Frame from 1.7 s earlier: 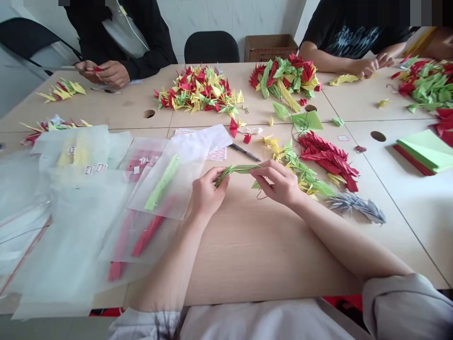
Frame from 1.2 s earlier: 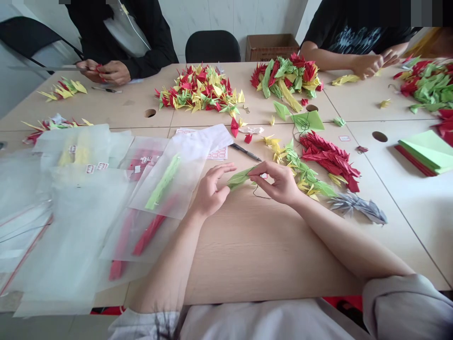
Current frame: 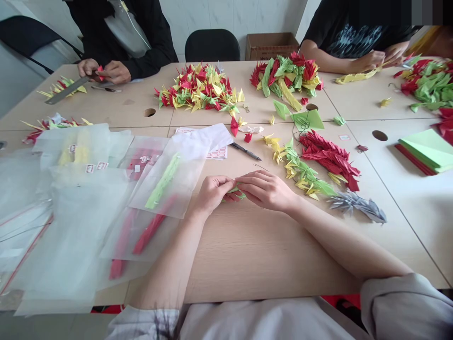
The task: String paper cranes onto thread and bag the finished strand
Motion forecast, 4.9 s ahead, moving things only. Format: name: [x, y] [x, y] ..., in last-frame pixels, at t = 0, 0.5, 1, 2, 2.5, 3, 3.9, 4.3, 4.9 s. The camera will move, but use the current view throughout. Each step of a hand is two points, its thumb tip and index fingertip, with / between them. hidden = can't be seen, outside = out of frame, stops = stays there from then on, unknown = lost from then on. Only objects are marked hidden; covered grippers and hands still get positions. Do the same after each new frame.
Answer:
strand of green paper cranes: [232, 189] [238, 187] [238, 185] [236, 185] [232, 182] [239, 185] [238, 183] [237, 182] [234, 176]
left hand: [240, 180]/[240, 189] [240, 181]/[246, 187] [242, 179]/[244, 183] [237, 181]/[235, 189] [234, 177]/[234, 185] [241, 181]/[244, 185] [246, 182]/[247, 185] [241, 177]/[243, 183] [235, 170]/[235, 183]
right hand: [246, 191]/[238, 191] [246, 181]/[246, 180] [248, 178]/[249, 181] [245, 188]/[242, 183] [255, 173]/[245, 170] [244, 191]/[240, 185] [246, 182]/[248, 173] [247, 177]/[245, 183] [244, 185]/[248, 192]

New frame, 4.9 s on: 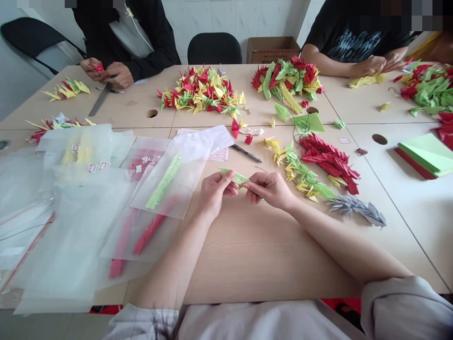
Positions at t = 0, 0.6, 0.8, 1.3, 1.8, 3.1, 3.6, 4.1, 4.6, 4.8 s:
strand of green paper cranes: [235, 178] [242, 178] [244, 178] [244, 178] [244, 181] [248, 181] [243, 177] [236, 182] [239, 189] [240, 188]
single green paper crane on thread: [256, 200] [256, 200] [256, 200] [256, 200] [256, 200] [256, 200] [242, 213] [238, 209] stops
left hand: [236, 171]/[236, 185] [248, 185]/[246, 191] [246, 181]/[249, 186] [244, 183]/[244, 190] [244, 182]/[248, 185] [255, 193]/[256, 198] [244, 181]/[244, 186] [243, 180]/[246, 183] [250, 189]/[251, 198] [248, 186]/[251, 197]
right hand: [244, 187]/[249, 194] [246, 182]/[249, 184] [248, 180]/[249, 182] [247, 184]/[252, 178] [251, 187]/[239, 182] [247, 186]/[254, 190] [251, 182]/[245, 179] [251, 183]/[244, 183] [249, 183]/[256, 196] [248, 185]/[257, 197]

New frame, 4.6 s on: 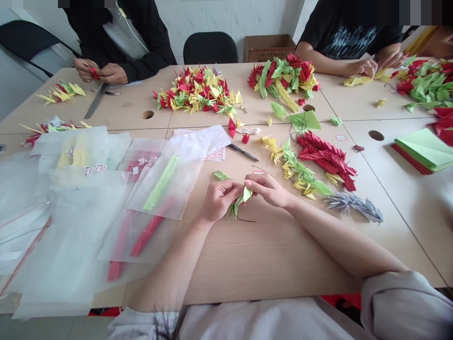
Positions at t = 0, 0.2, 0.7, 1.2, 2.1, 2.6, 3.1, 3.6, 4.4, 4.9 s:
single green paper crane on thread: [233, 210] [233, 210] [237, 210] [227, 211] [226, 203] [225, 199] [226, 202] [224, 203] [226, 200] [225, 197]
left hand: [247, 188]/[248, 197] [245, 185]/[248, 196] [247, 187]/[247, 196] [237, 178]/[236, 190] [241, 182]/[237, 185] [238, 180]/[241, 178] [239, 182]/[242, 186] [241, 189]/[241, 187] [239, 181]/[234, 183] [234, 174]/[236, 179]
right hand: [245, 182]/[252, 195] [245, 184]/[254, 196] [247, 179]/[257, 190] [245, 188]/[240, 180] [244, 182]/[248, 179] [243, 183]/[245, 180] [244, 185]/[245, 186] [245, 185]/[243, 187] stops

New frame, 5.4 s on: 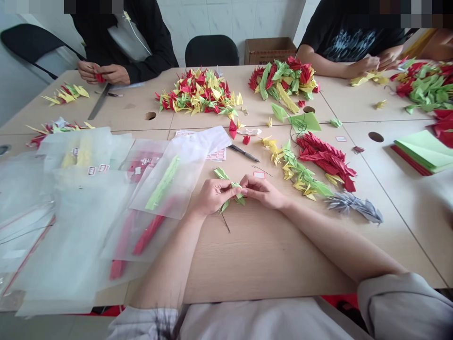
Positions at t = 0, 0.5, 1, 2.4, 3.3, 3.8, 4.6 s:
single green paper crane on thread: [225, 205] [222, 196] hidden [243, 213] stops
left hand: [243, 189]/[233, 200] [229, 176]/[230, 186] [234, 185]/[237, 192] [225, 190]/[229, 186] [239, 193]/[237, 196] [238, 190]/[231, 195] [239, 191]/[229, 190]
right hand: [241, 190]/[244, 193] [242, 186]/[241, 183] [247, 189]/[243, 188] [247, 180]/[248, 172] [249, 176]/[250, 178] [249, 176]/[251, 179] [254, 181]/[255, 182]

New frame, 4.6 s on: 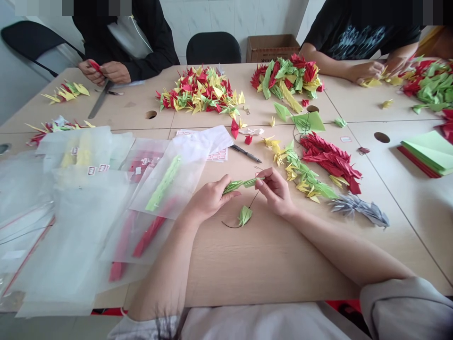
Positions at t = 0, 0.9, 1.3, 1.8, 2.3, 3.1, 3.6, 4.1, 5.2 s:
strand of green paper cranes: [231, 187] [232, 197] [232, 196] [233, 195] [233, 194] [224, 204] [223, 209] [223, 205] [204, 192]
single green paper crane on thread: [245, 216] [245, 216] [245, 216] [245, 216] [245, 216] [250, 207] [254, 201] stops
left hand: [241, 193]/[231, 192] [244, 205]/[231, 209] [242, 203]/[231, 208] [241, 202]/[236, 205] [239, 200]/[238, 202] [237, 181]/[241, 194] [241, 188]/[246, 202] [241, 187]/[243, 201] [232, 191]/[248, 182]
right hand: [257, 183]/[257, 183] [254, 176]/[257, 181] [252, 177]/[255, 182] [251, 178]/[254, 184] [253, 181]/[255, 186] [246, 187]/[243, 186] [255, 174]/[255, 179] [255, 171]/[255, 176] [254, 216]/[247, 194]

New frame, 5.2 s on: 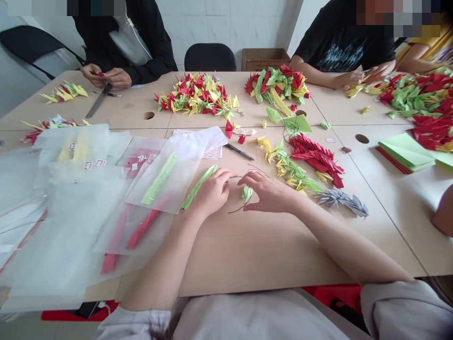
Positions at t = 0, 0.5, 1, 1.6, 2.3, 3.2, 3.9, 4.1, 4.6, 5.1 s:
single green paper crane on thread: [246, 194] [249, 185] [248, 184] [240, 173] [239, 175] [241, 178] [240, 182] [241, 183] [238, 176] [243, 179]
left hand: [225, 185]/[241, 176] [246, 196]/[252, 184] [246, 181]/[245, 189] [237, 174]/[236, 182] [235, 174]/[233, 183] [243, 183]/[241, 184] [243, 183]/[239, 184] [243, 183]/[239, 186] [241, 182]/[236, 183] [243, 184]/[240, 185]
right hand: [246, 208]/[239, 187] [250, 176]/[249, 184] [250, 174]/[248, 187] [249, 183]/[247, 188] [252, 185]/[252, 187] [254, 181]/[252, 182] [251, 184]/[248, 184] [252, 184]/[250, 185] [254, 185]/[254, 187] [248, 186]/[251, 189]

